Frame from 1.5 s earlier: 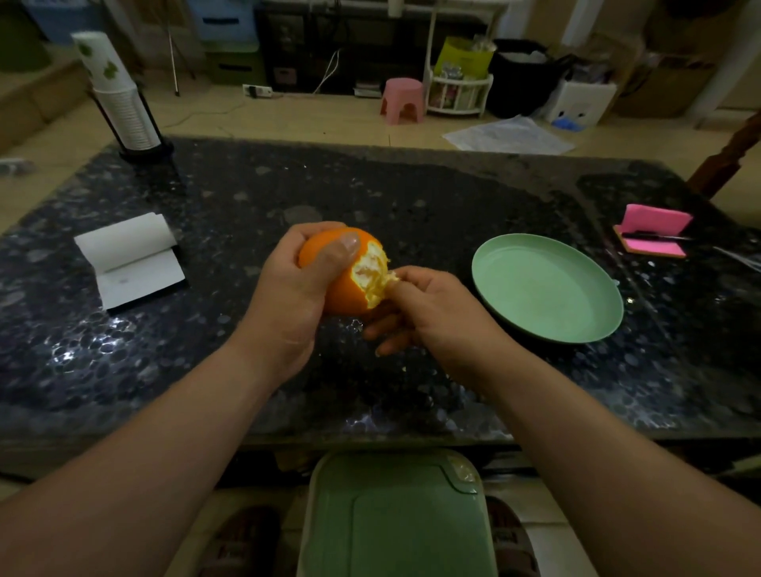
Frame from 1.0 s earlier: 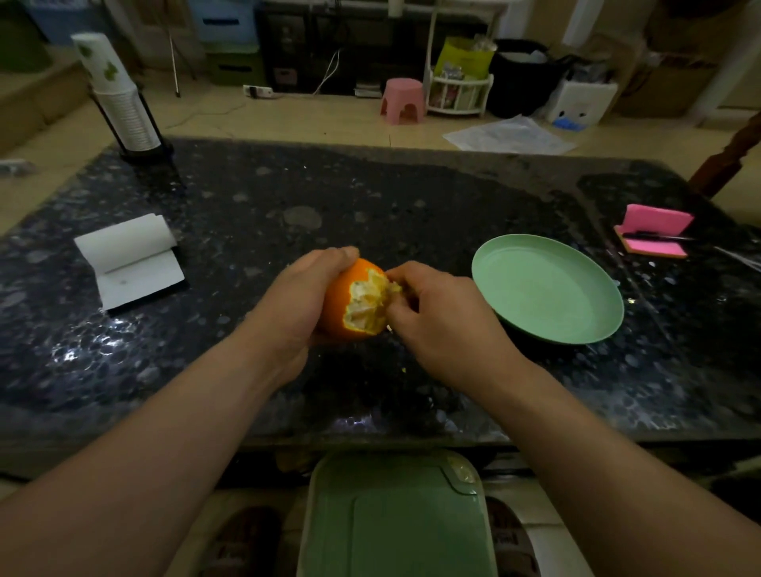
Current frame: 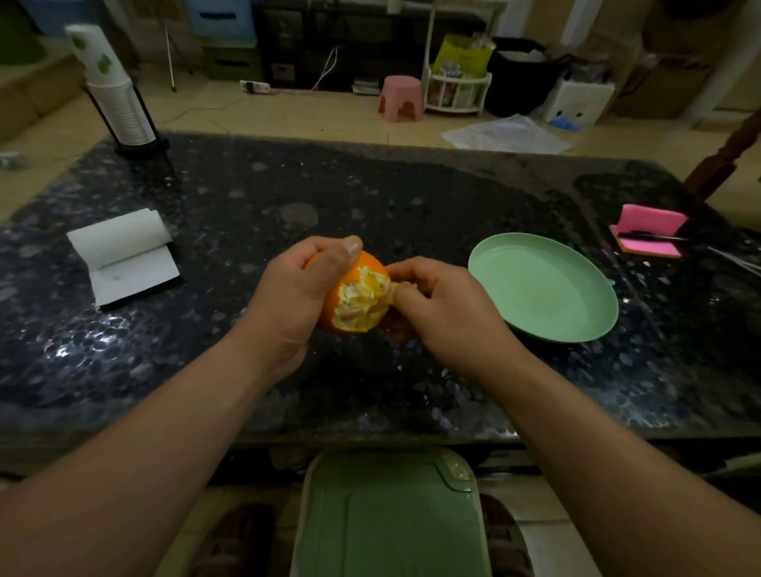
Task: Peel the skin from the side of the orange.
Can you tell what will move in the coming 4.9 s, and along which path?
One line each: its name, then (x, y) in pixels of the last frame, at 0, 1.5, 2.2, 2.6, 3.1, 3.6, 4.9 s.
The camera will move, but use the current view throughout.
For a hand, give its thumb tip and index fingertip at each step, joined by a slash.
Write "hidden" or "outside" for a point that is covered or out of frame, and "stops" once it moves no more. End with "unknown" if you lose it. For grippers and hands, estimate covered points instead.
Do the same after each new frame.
partly peeled orange: (357, 293) (338, 282) (359, 284) (360, 284) (361, 308) (365, 313) (363, 299)
left hand: (357, 240)/(358, 250) (323, 233)/(347, 254) (356, 240)/(358, 247) (363, 238)/(359, 244) (377, 252)/(376, 276) (385, 275)/(382, 283) (385, 275)/(379, 254)
right hand: (394, 289)/(380, 283) (409, 271)/(406, 299) (391, 301)/(384, 312) (386, 299)/(379, 312) (393, 300)/(388, 294) (394, 309)/(377, 289) (395, 318)/(386, 333)

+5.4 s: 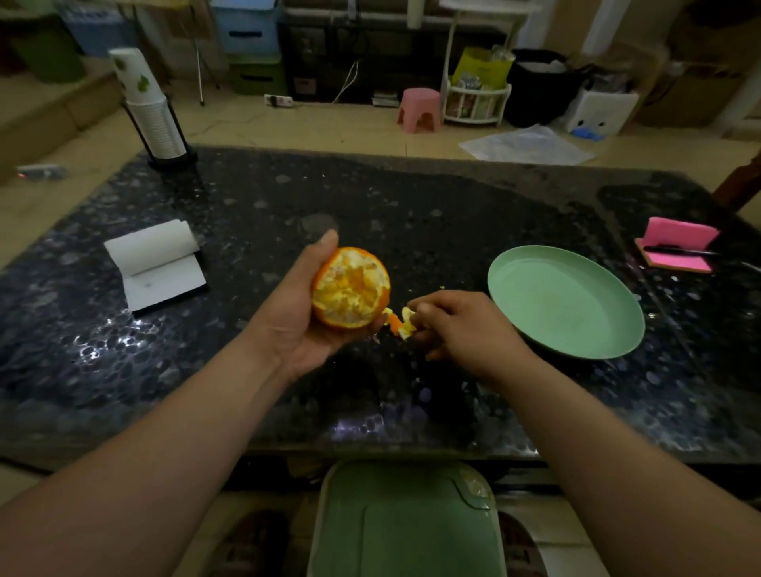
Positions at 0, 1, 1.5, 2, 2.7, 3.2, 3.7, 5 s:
partly peeled orange: (351, 288) (381, 292) (377, 290) (378, 289) (376, 308) (374, 301) (382, 308) (365, 301)
left hand: (339, 237)/(369, 262) (390, 254)/(388, 262) (385, 249)/(381, 259) (376, 251)/(377, 258) (384, 260)/(389, 272) (378, 253)/(385, 265) (379, 258)/(387, 271) (354, 251)/(383, 286)
right hand: (423, 306)/(410, 308) (405, 302)/(415, 299) (408, 301)/(401, 295) (410, 301)/(396, 299) (408, 311)/(405, 297) (413, 301)/(403, 292) (422, 320)/(411, 319) (400, 298)/(395, 294)

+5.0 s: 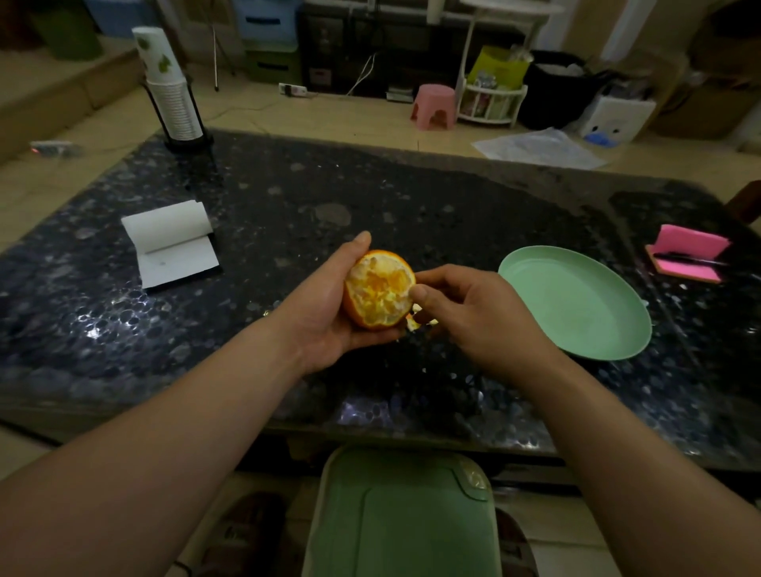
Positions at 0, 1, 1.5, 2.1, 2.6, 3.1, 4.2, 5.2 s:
partly peeled orange: (379, 289) (392, 294) (394, 300) (396, 298) (366, 289) (377, 296) (383, 288) (389, 290)
left hand: (372, 239)/(397, 276) (390, 243)/(401, 265) (396, 251)/(405, 271) (393, 248)/(407, 271) (351, 245)/(388, 283) (357, 239)/(409, 287) (366, 232)/(400, 271) (359, 233)/(402, 274)
right hand: (414, 288)/(409, 283) (420, 292)/(406, 292) (416, 304)/(407, 302) (424, 301)/(417, 302) (437, 298)/(425, 298) (418, 294)/(408, 281) (418, 291)/(409, 279) (430, 290)/(415, 290)

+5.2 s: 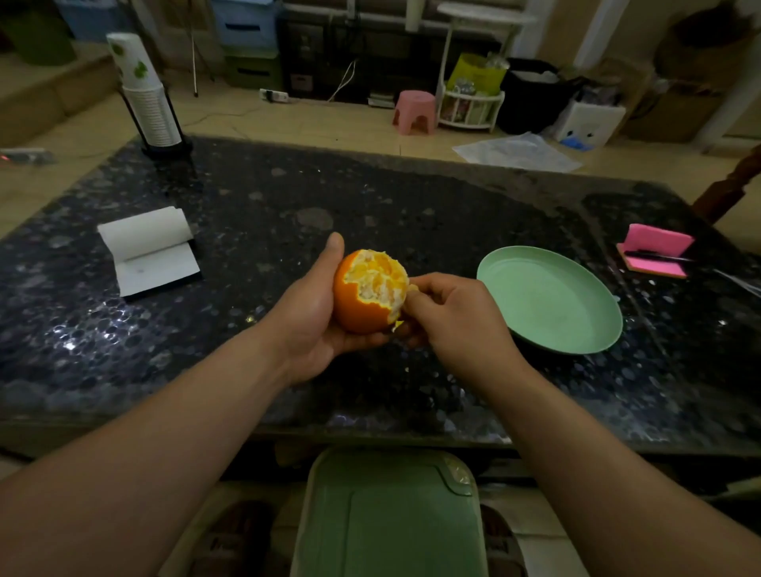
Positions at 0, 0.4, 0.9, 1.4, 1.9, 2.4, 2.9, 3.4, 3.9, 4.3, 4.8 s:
partly peeled orange: (370, 292) (377, 283) (335, 263) (362, 288) (372, 288) (364, 279) (376, 291) (376, 291) (371, 297) (375, 298) (369, 297)
left hand: (339, 236)/(382, 275) (407, 316)/(365, 250) (353, 267)/(337, 250) (374, 287)/(368, 272) (390, 300)/(370, 259) (369, 282)/(365, 258) (386, 307)/(379, 266) (385, 301)/(379, 267) (357, 246)/(382, 280) (361, 249)/(391, 283) (350, 246)/(399, 291)
right hand: (410, 290)/(395, 291) (409, 304)/(403, 303) (433, 288)/(421, 286) (398, 283)/(395, 283) (398, 302)/(393, 297) (403, 277)/(389, 286) (408, 303)/(398, 303) (408, 304)/(401, 310) (398, 303)/(394, 308) (401, 300)/(399, 310) (412, 305)/(404, 310)

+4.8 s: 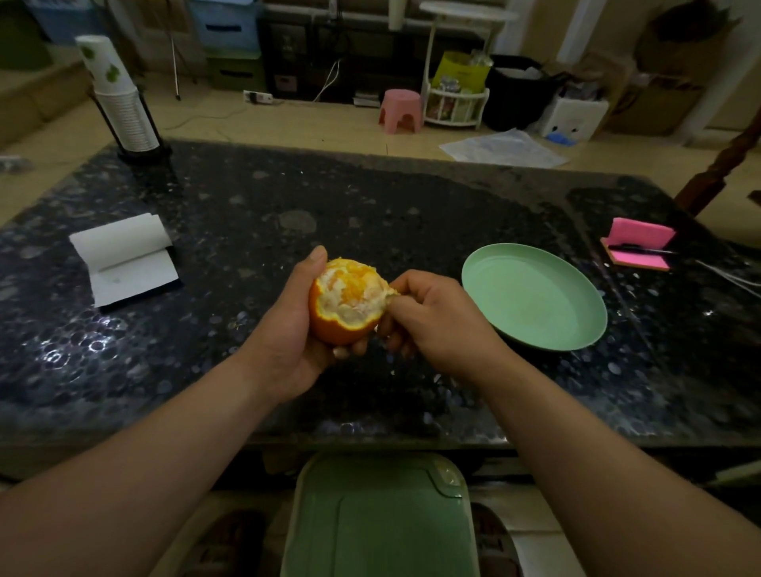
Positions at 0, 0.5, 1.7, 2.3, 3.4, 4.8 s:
partly peeled orange: (348, 301) (326, 300) (350, 311) (350, 310) (336, 295) (346, 303)
left hand: (326, 250)/(380, 294) (298, 253)/(352, 287) (339, 258)/(372, 297) (339, 258)/(379, 304) (319, 257)/(370, 291) (331, 255)/(374, 295)
right hand: (393, 308)/(385, 313) (389, 304)/(378, 301) (386, 308)/(382, 308) (396, 306)/(384, 313) (379, 303)/(375, 286) (384, 300)/(383, 300)

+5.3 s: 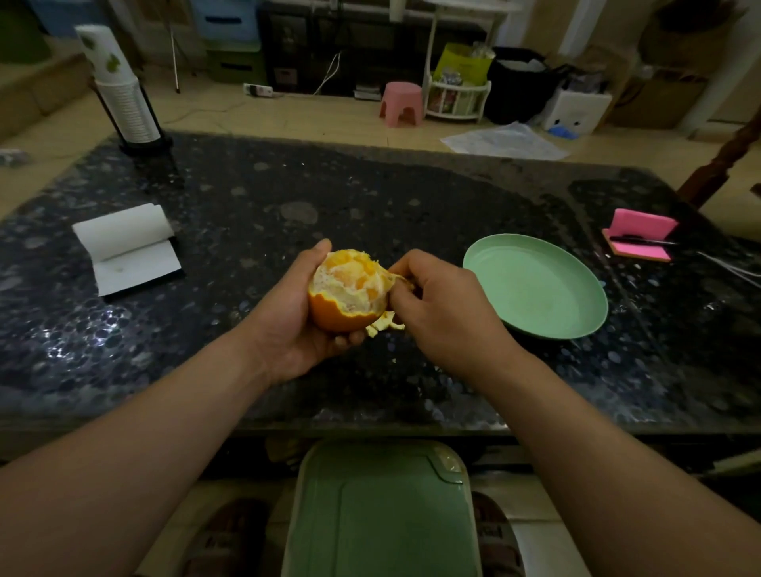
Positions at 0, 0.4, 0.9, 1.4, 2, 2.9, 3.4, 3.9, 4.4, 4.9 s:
partly peeled orange: (347, 290) (333, 289) (323, 277) (325, 279) (341, 282) (348, 278) (351, 283) (350, 283) (347, 288) (340, 294)
long strip of orange peel: (400, 281) (385, 269) (406, 283) (397, 328) stops
left hand: (334, 244)/(377, 286) (323, 249)/(380, 281) (306, 258)/(352, 273) (311, 255)/(360, 270) (326, 250)/(356, 273) (326, 242)/(359, 267) (333, 249)/(371, 276) (331, 247)/(366, 274) (329, 269)/(379, 287) (320, 261)/(366, 288)
right hand: (392, 283)/(388, 288) (389, 280)/(379, 285) (419, 280)/(404, 278) (385, 266)/(381, 271) (374, 291)/(369, 281) (376, 279)/(373, 277) (382, 277)/(380, 285) (385, 290)/(374, 286) (406, 291)/(388, 296) (386, 296)/(368, 271)

